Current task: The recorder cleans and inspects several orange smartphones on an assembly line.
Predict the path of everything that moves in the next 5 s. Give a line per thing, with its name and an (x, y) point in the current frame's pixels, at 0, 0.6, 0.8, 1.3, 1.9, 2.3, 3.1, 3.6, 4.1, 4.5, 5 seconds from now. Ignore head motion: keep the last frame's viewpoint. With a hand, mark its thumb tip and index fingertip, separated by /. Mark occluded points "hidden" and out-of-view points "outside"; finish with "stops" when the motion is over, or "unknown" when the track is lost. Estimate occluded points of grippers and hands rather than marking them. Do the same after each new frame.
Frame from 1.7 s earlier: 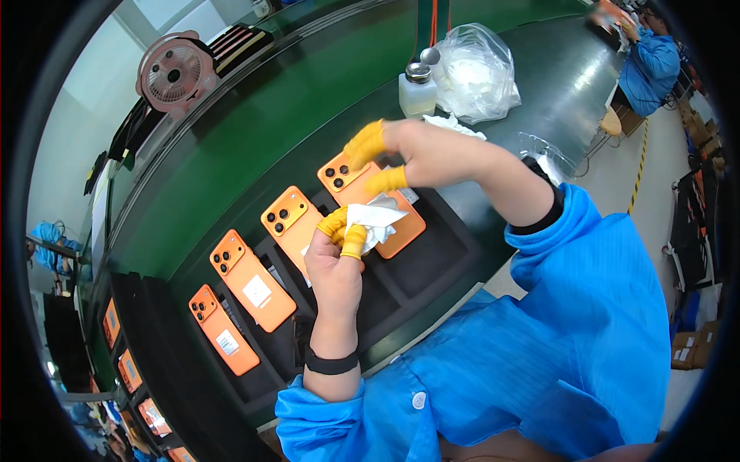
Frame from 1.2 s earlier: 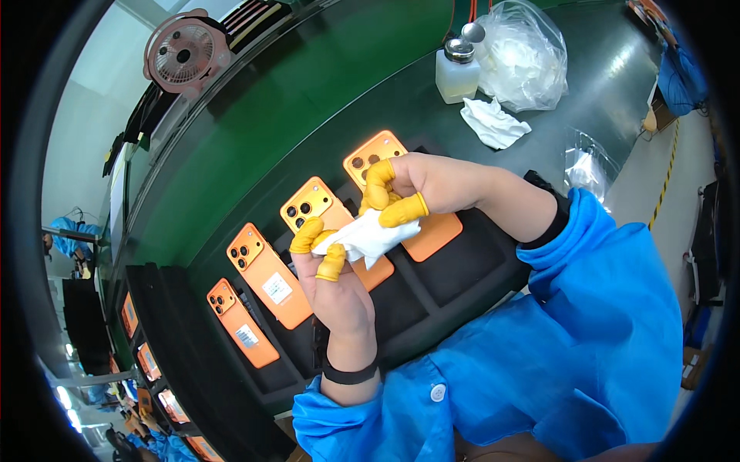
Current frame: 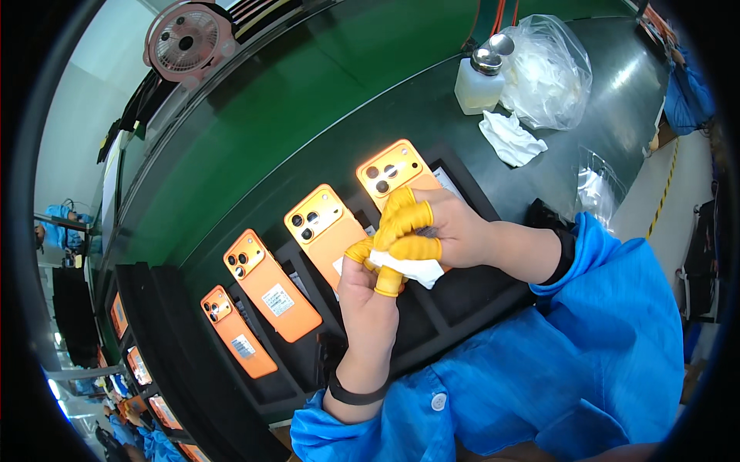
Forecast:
white cleaning wipe: (412, 268) (445, 130) (505, 36) (475, 58) (390, 184) (407, 164) (429, 201) (421, 159) (408, 141) (322, 159) (315, 205)
left hand: (394, 254)/(382, 234) (451, 279)/(435, 255) (472, 330)/(464, 309) (438, 280)/(395, 220) (447, 290)/(401, 227) (446, 290)/(400, 229) (444, 292)/(398, 231) (442, 294)/(396, 228) (461, 333)/(438, 264) (452, 343)/(457, 321) (376, 313)/(311, 246)
right hand: (393, 264)/(383, 244) (442, 112)/(431, 97) (505, 31)/(503, 8) (487, 55)/(483, 44) (397, 181)/(376, 173) (406, 159)/(393, 152) (434, 199)/(419, 190) (422, 154)/(412, 144) (407, 131)/(397, 123) (318, 145)/(304, 138) (324, 196)/(304, 194)

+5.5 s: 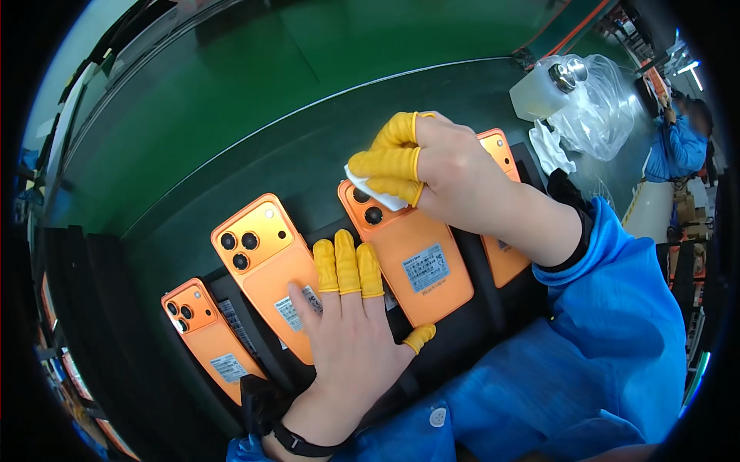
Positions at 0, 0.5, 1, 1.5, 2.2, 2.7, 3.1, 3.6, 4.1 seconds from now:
white cleaning wipe: (377, 192) (418, 209) (403, 220) (378, 224) (443, 212) (422, 161) (414, 152) (419, 143) (402, 171)
right hand: (381, 190)/(360, 169) (417, 203)/(404, 190) (417, 209)/(410, 201) (412, 224)/(394, 217) (446, 202)/(439, 190) (431, 161)/(433, 146) (422, 152)/(419, 136) (427, 139)/(412, 127) (406, 162)/(381, 162)

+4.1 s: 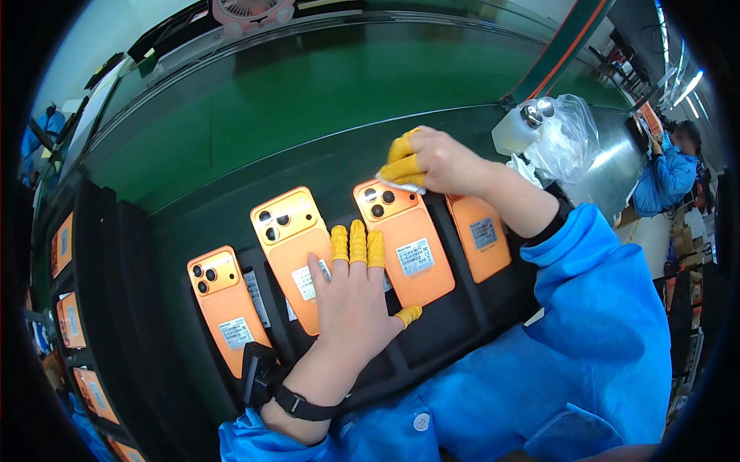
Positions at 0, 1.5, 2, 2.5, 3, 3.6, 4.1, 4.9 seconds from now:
white cleaning wipe: (401, 185) (281, 220) (282, 211) (305, 190) (318, 244) (328, 185) (262, 187) (219, 266)
left hand: (409, 310)/(369, 238) (347, 318)/(288, 256) (351, 311)/(293, 260) (352, 312)/(294, 258) (352, 312)/(291, 260) (354, 308)/(293, 255) (293, 328)/(223, 297) (291, 338)/(223, 310)
right hand: (405, 178)/(386, 176) (275, 215)/(267, 203) (277, 199)/(265, 191) (297, 180)/(285, 168) (316, 237)/(300, 231) (319, 175)/(314, 165) (243, 177)/(240, 174) (222, 257)/(202, 255)

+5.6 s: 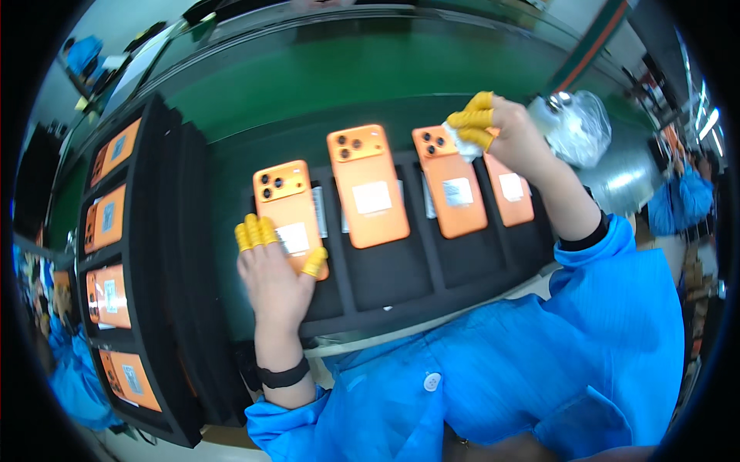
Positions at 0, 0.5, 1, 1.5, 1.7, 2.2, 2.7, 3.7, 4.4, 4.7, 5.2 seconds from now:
white cleaning wipe: (465, 141) (537, 159) (507, 151) (503, 157) (514, 158) (493, 194) (524, 162) (547, 154) (534, 165) (564, 112) (539, 99)
orange smartphone: (451, 181) (451, 181) (451, 181) (459, 178) (462, 172) (469, 169) (486, 155) (484, 173) (485, 178) (526, 172) (526, 172)
left hand: (311, 250)/(261, 223) (298, 237)/(271, 219) (438, 236)/(415, 209) (433, 181)/(428, 180) (412, 169)/(426, 172) (415, 167)/(428, 170) (414, 154)/(442, 158) (406, 172)/(418, 174) (415, 209)/(394, 199) (456, 201)/(449, 183) (500, 201)/(509, 194)
right hand: (466, 134)/(453, 121) (541, 164)/(536, 154) (513, 152)/(511, 136) (507, 155)/(505, 142) (514, 158)/(516, 145) (505, 215)/(499, 201) (519, 170)/(527, 157) (548, 158)/(548, 146) (539, 167)/(538, 158) (566, 105)/(567, 100) (543, 98)/(541, 99)

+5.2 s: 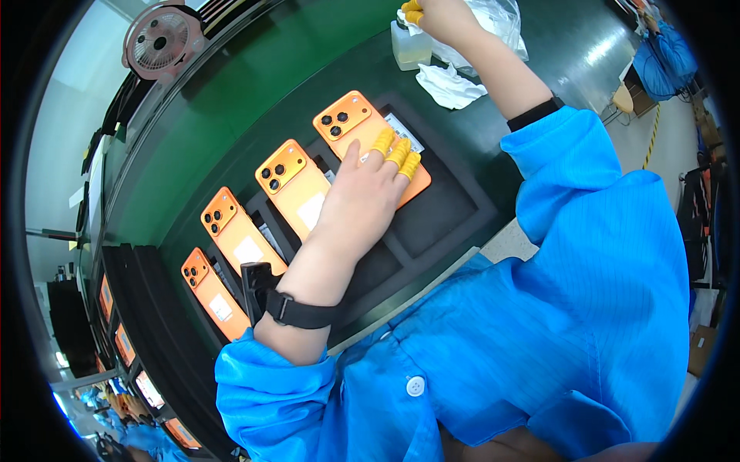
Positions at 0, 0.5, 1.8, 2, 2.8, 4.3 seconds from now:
white cleaning wipe: (407, 20) (483, 49) (406, 94) (351, 142) (407, 176) (379, 161)
orange smartphone: (370, 148) (374, 143) (338, 115) (322, 115) (364, 121) (372, 147)
left hand: (386, 184)/(399, 166) (396, 181)/(410, 169) (337, 151)/(315, 69) (334, 151)/(307, 74) (365, 148)/(352, 74) (306, 236)/(331, 191)
right hand: (410, 16)/(412, 18) (487, 50)/(479, 31) (413, 100)/(408, 76) (358, 149)/(345, 124) (406, 176)/(408, 161) (375, 161)/(374, 138)

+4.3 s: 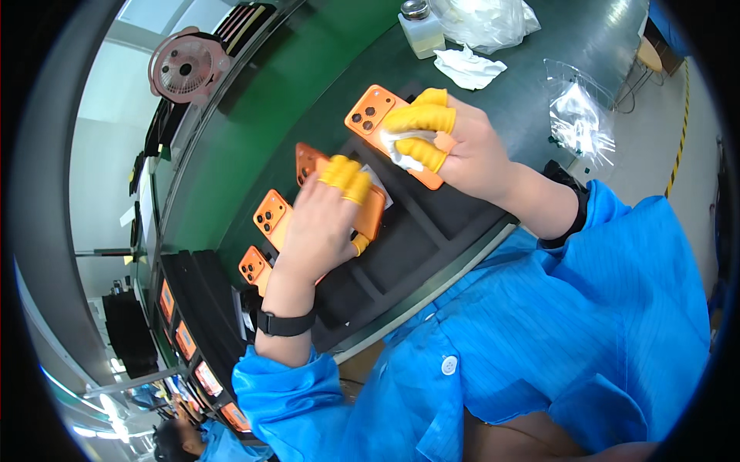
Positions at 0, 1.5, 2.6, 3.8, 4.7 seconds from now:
white cleaning wipe: (404, 148) (387, 167) (364, 196) (361, 243) (380, 212)
orange smartphone: (279, 224) (297, 236) (276, 243) (277, 232) (298, 239)
orange smartphone: (258, 271) (258, 271) (258, 271) (258, 271) (271, 280)
left hand: (353, 224)/(370, 180) (291, 268)/(301, 240) (297, 250)/(235, 213) (306, 248)/(236, 211) (272, 297)/(281, 269)
right hand: (400, 148)/(395, 128) (398, 140)/(364, 140) (358, 193)/(343, 177) (354, 216)/(328, 220) (375, 174)/(349, 173)

